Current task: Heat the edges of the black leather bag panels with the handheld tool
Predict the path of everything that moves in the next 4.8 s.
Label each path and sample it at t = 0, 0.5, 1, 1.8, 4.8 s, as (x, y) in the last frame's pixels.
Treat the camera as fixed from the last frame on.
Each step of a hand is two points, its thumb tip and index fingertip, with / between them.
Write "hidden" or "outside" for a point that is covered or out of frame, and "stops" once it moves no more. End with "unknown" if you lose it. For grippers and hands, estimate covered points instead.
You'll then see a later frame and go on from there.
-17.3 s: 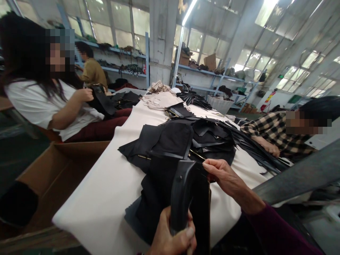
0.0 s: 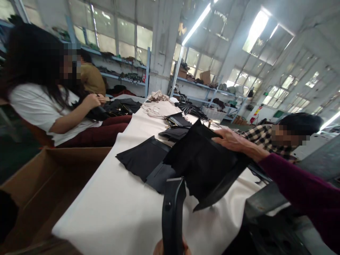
black leather zippered bag panel: (206, 164) (210, 213) (182, 219) (204, 168) (200, 186)
right hand: (212, 140)/(215, 143) (220, 186)/(216, 187) (216, 206)/(207, 194) (229, 169)/(225, 170) (190, 160)/(187, 163)

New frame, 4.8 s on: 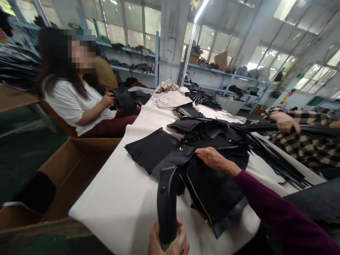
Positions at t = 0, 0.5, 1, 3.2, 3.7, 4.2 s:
black leather zippered bag panel: (210, 184) (214, 200) (215, 216) (168, 113) stops
black leather zippered bag panel: (152, 152) (152, 152) (152, 152) (157, 166) (154, 204) (157, 206)
right hand: (199, 155)/(196, 158) (208, 166)/(206, 174) (214, 193)/(203, 195) (169, 148)/(171, 147) (184, 186)/(185, 187) (191, 190)/(189, 182)

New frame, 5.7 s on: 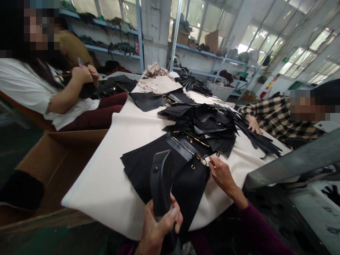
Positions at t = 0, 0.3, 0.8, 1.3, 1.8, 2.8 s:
black handheld tool: (161, 190) (167, 188) (166, 191) (183, 187) (185, 178) (185, 181)
black leather zippered bag panel: (170, 177) (169, 176) (154, 173) (155, 183) (159, 193) (158, 196)
left hand: (177, 206)/(175, 200) (182, 204)/(180, 201) (182, 214)/(180, 211) (194, 211)/(188, 203) (197, 200)/(195, 195) (196, 202)/(191, 196)
right hand: (212, 161)/(208, 161) (186, 172)/(183, 169) (190, 163)/(196, 167) (195, 167)/(194, 152) (198, 179)/(193, 161) (196, 178)/(192, 163)

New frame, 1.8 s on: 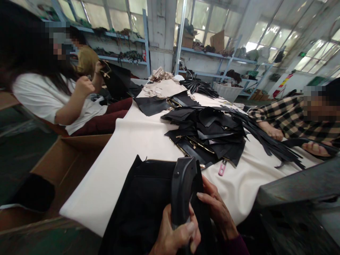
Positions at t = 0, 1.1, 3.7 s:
black leather zippered bag panel: (154, 209) (152, 213) (178, 180)
right hand: (198, 194)/(194, 172) (196, 192)/(192, 174) (186, 154)/(188, 159)

